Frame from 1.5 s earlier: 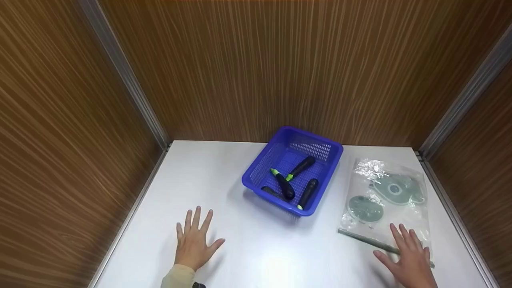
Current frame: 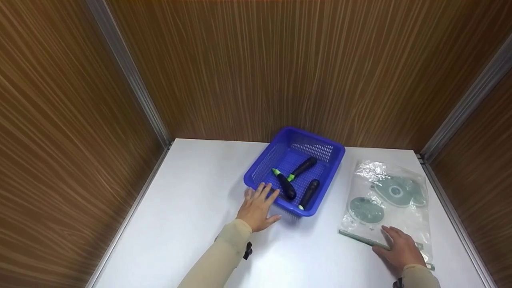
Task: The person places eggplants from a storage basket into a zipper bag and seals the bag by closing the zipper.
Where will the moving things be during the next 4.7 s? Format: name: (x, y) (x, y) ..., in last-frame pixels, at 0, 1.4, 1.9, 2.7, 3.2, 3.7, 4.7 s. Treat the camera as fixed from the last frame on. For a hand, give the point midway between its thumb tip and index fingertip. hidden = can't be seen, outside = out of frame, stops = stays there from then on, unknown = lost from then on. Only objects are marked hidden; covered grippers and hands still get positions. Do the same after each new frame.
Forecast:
blue plastic basket: (294, 172) (280, 181) (262, 190) (258, 200) stops
dark eggplant with green stem: (303, 168) (290, 175) (269, 184) (263, 188) stops
dark eggplant with pale green stem: (310, 194) (298, 204) (285, 210) (282, 220) stops
left hand: (284, 201) (273, 212) (265, 230) (261, 243) (260, 243) (261, 243) (261, 238)
right hand: (381, 236) (380, 237) (380, 238) (383, 239) (386, 241) (399, 239) (379, 231)

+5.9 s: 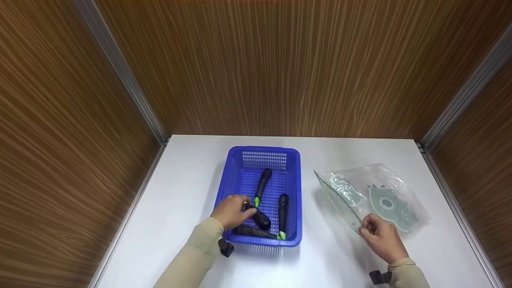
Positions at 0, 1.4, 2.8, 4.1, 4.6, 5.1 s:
left hand: (258, 204) (262, 188) (262, 196) (264, 189) (264, 190) (269, 192)
right hand: (366, 227) (357, 225) stops

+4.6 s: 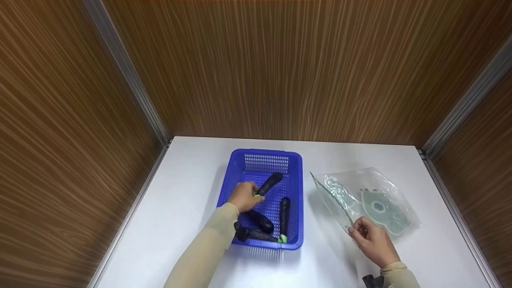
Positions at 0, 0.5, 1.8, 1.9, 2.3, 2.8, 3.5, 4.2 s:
clear zipper bag with green print: (366, 202) (365, 202) (363, 201) (363, 201) (362, 201) (360, 201) (354, 201) (352, 201)
dark eggplant with green stem: (268, 185) (274, 185) (293, 193) (295, 195) (301, 199) (306, 204) (310, 208) (321, 211)
left hand: (266, 193) (271, 194) (287, 204) (288, 205) (293, 209) (297, 213) (305, 211) (315, 211)

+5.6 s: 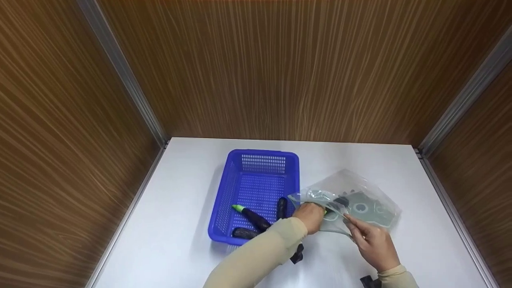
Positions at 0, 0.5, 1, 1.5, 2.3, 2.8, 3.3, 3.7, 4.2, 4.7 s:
clear zipper bag with green print: (347, 203) (349, 204) (348, 204) (348, 203) (348, 203) (350, 202) (353, 202) (355, 203) (356, 204) (359, 201)
dark eggplant with green stem: (334, 205) (333, 199) (335, 196) (336, 194) (341, 194) stops
left hand: (324, 214) (326, 207) (326, 204) (330, 212) (328, 217) (316, 207) (276, 198) (262, 198) (252, 197) (254, 197)
right hand: (351, 218) (352, 219) (350, 219) (352, 218) (355, 215) (362, 216) (367, 214) (373, 214) stops

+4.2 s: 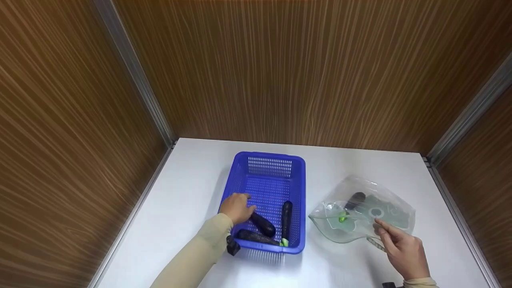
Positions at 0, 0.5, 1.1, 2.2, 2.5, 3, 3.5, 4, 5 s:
left hand: (257, 199) (259, 199) (269, 202) (289, 210) stops

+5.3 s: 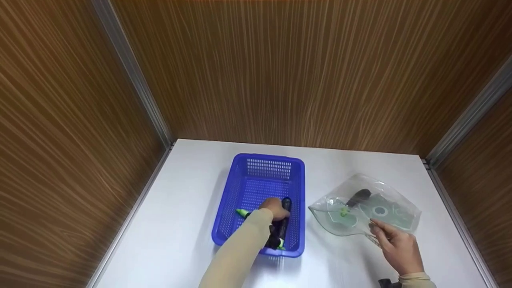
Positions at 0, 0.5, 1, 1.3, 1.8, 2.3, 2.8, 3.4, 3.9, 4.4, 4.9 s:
dark eggplant with pale green stem: (284, 221) (282, 216) (282, 213) (282, 211) (281, 208) (282, 206) (286, 207) (298, 209) (307, 215) (320, 225) (327, 235)
left hand: (289, 212) (287, 207) (287, 205) (286, 202) (286, 196) (286, 194) (291, 196) (303, 199) (313, 205) (328, 218) (335, 228)

